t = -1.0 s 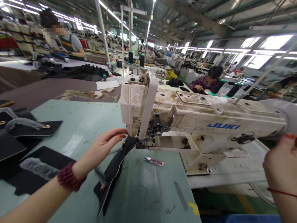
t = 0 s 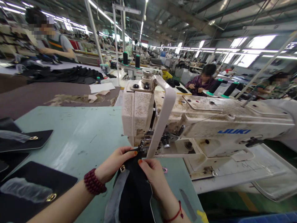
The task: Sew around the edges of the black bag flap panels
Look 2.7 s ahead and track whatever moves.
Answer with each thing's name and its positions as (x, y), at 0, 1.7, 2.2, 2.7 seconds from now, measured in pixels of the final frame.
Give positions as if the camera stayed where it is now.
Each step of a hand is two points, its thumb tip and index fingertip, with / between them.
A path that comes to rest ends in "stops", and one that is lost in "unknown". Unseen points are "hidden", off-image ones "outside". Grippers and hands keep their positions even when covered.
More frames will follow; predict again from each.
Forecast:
black bag flap panel with plastic-wrapped handle: (132, 192) (127, 194) (128, 187) (128, 177)
left hand: (138, 153)/(140, 153) (134, 184)/(139, 177) unknown
right hand: (138, 160)/(138, 171) (142, 186)/(142, 203) (141, 182)/(143, 198) (139, 171)/(142, 184)

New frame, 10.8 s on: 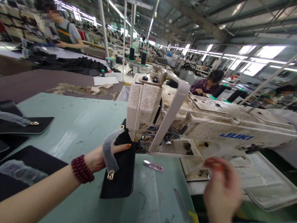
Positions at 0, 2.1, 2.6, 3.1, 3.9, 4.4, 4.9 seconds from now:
black bag flap panel with plastic-wrapped handle: (121, 158) (123, 154) (123, 154) (129, 162) (126, 159) (127, 158) (128, 155)
left hand: (132, 147)/(135, 139) (132, 144)/(135, 141) (133, 144)/(136, 140) (131, 153)/(129, 145) (135, 152)/(133, 143) (135, 149)/(135, 142) (134, 147)/(135, 138)

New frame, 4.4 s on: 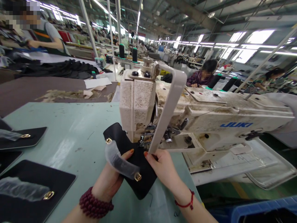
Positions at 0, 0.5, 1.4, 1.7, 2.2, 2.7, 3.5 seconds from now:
black bag flap panel with plastic-wrapped handle: (129, 159) (129, 157) (125, 154) (121, 155) (122, 157) (123, 156) (122, 151)
left hand: (135, 150)/(135, 143) (134, 147)/(135, 139) (133, 135)/(129, 132) (112, 160)/(114, 155) (132, 170)/(127, 177) (132, 169)/(129, 166) (132, 160)/(129, 157)
right hand: (146, 153)/(150, 164) (145, 152)/(149, 165) (137, 156)/(137, 167) (138, 166)/(133, 178) (137, 173)/(132, 186) (139, 173)/(136, 185) (139, 160)/(135, 170)

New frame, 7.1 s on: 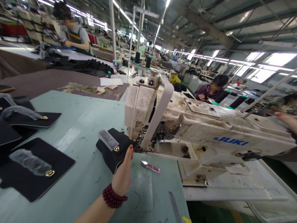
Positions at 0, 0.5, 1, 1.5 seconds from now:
black bag flap panel with plastic-wrapped handle: (115, 147) (115, 146) (112, 150) (101, 157)
left hand: (131, 148)/(134, 146) (102, 167)/(105, 161) (115, 159)/(129, 139) (119, 163)/(128, 145)

